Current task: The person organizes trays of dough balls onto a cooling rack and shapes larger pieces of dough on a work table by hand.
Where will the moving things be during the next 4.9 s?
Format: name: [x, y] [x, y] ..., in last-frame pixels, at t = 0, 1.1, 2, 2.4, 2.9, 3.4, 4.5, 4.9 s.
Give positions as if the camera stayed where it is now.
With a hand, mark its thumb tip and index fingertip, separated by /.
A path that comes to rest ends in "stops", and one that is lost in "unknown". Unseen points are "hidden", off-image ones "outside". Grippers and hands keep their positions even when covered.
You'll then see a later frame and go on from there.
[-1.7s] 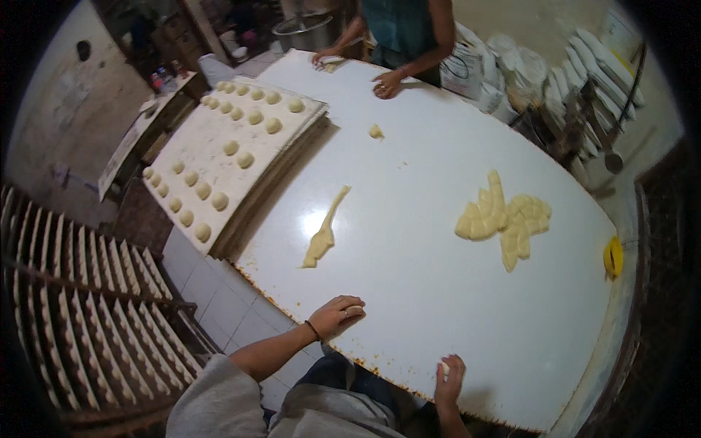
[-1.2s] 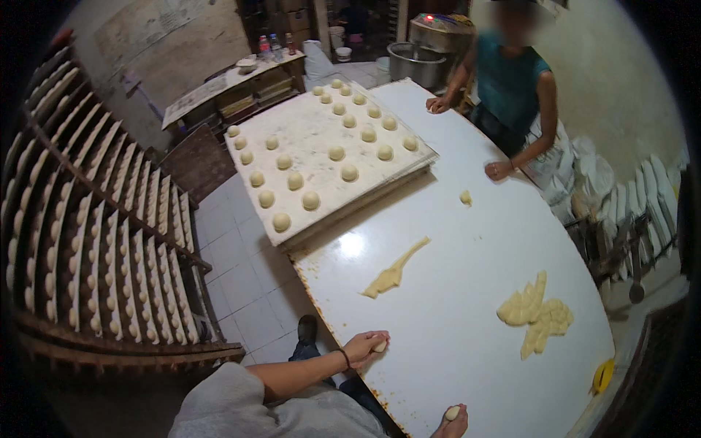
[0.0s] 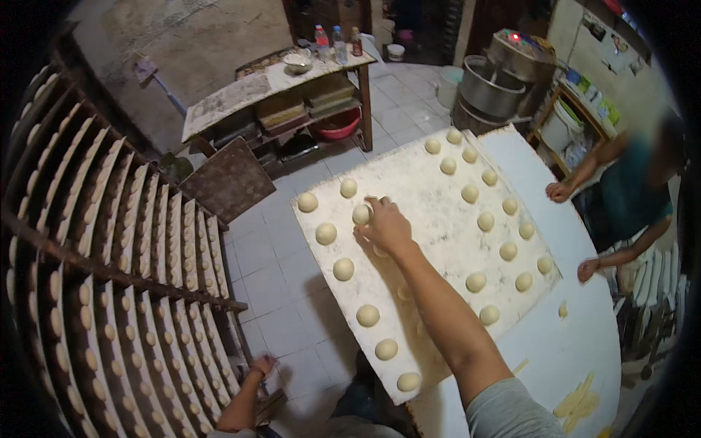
small round dough ball: [361, 215] [391, 219] stops
left hand: [301, 350]/[296, 349] outside outside outside outside outside outside outside
right hand: [393, 228]/[403, 205] [568, 435]/[566, 436] outside outside outside outside outside outside

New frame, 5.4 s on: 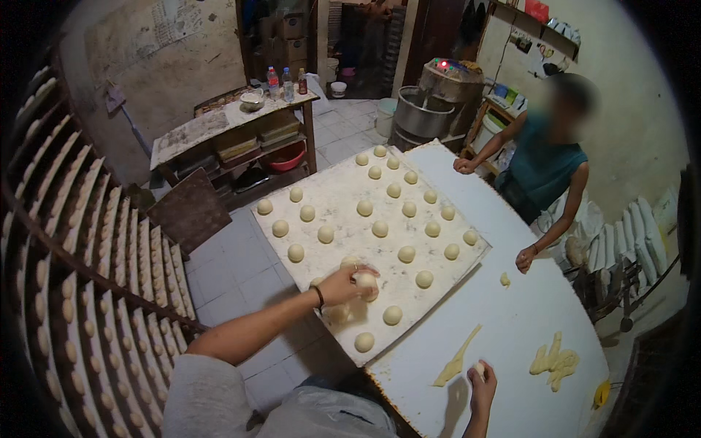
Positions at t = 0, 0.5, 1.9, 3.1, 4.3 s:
floured white tray of dough balls: [367, 241] [367, 241] [364, 238] [231, 387] [265, 370]
small round dough ball: [296, 195] hidden [289, 212] outside [247, 424]
small round dough ball: [308, 214] [308, 214] [307, 239] outside [268, 419]
small round dough ball: [364, 283] [324, 172] [321, 180] [156, 418] [231, 401]
small round dough ball: [479, 370] [352, 188] [348, 201] [181, 402] [249, 387]
left hand: [379, 293]/[380, 280] [324, 180]/[329, 170] [301, 172]/[301, 183] [153, 432]/[161, 427] [228, 412]/[234, 413]
right hand: [473, 374]/[482, 364] [348, 196]/[357, 185] [444, 324]/[434, 322] [346, 349]/[341, 346] [345, 332]/[340, 335]

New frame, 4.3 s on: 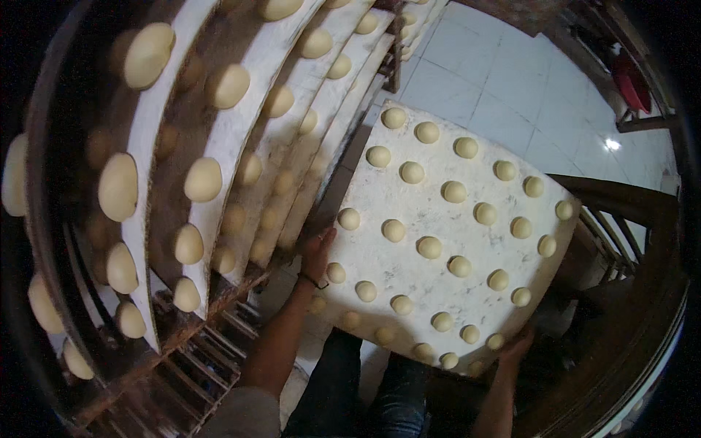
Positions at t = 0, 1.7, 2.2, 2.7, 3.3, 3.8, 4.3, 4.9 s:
floured white tray of dough balls: [438, 243] [396, 179] [400, 174] [368, 163] [361, 139] hidden hidden hidden
left hand: [331, 233]/[333, 230] [321, 255]/[322, 258] [377, 301]/[376, 297] [315, 261]/[320, 256] [309, 275]/[318, 273] [349, 333]/[351, 334] [366, 393]/[372, 381] outside
right hand: [535, 323]/[525, 311] [446, 80]/[447, 74] [469, 186]/[471, 176] [391, 134]/[396, 125] [393, 191]/[398, 186] [377, 383]/[375, 378] outside outside

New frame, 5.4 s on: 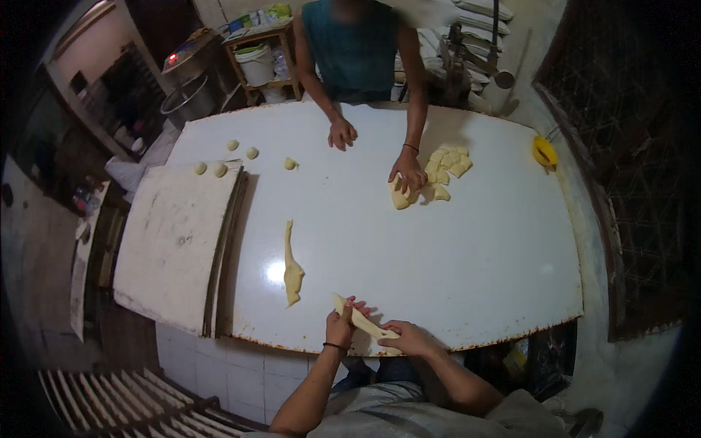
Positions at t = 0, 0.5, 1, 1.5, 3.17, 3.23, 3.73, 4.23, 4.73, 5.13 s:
small piece of dough: [383, 334] hidden hidden hidden hidden hidden [429, 334] hidden hidden hidden
left hand: [352, 302]/[357, 298] [357, 329]/[362, 318] [366, 306]/[368, 296] [353, 321]/[356, 314] [361, 299]/[360, 291] [365, 305]/[365, 299] [353, 322]/[355, 316] [361, 287]/[360, 278] [362, 320]/[363, 313] [356, 328]/[358, 321]
right hand: [384, 341]/[385, 330] [409, 333]/[413, 317] [413, 307]/[419, 294] [410, 330]/[414, 319] [408, 311]/[414, 299] [399, 315]/[404, 303] [423, 335]/[427, 325] [418, 303]/[425, 292] [412, 327]/[414, 317] [413, 333]/[416, 323]

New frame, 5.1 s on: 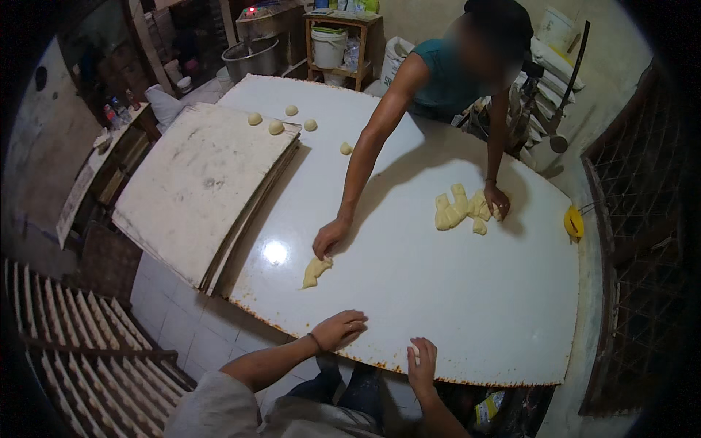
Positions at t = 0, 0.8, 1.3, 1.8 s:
small piece of dough: hidden [349, 321] [425, 250] [445, 205]
small piece of dough: hidden [425, 355] [465, 277] [462, 211]
left hand: [359, 331]/[362, 325] [355, 331]/[356, 323] [435, 252]/[429, 242] [445, 225]/[445, 198]
right hand: [411, 351]/[416, 342] [421, 352]/[424, 346] [461, 275]/[460, 272] [457, 219]/[476, 195]

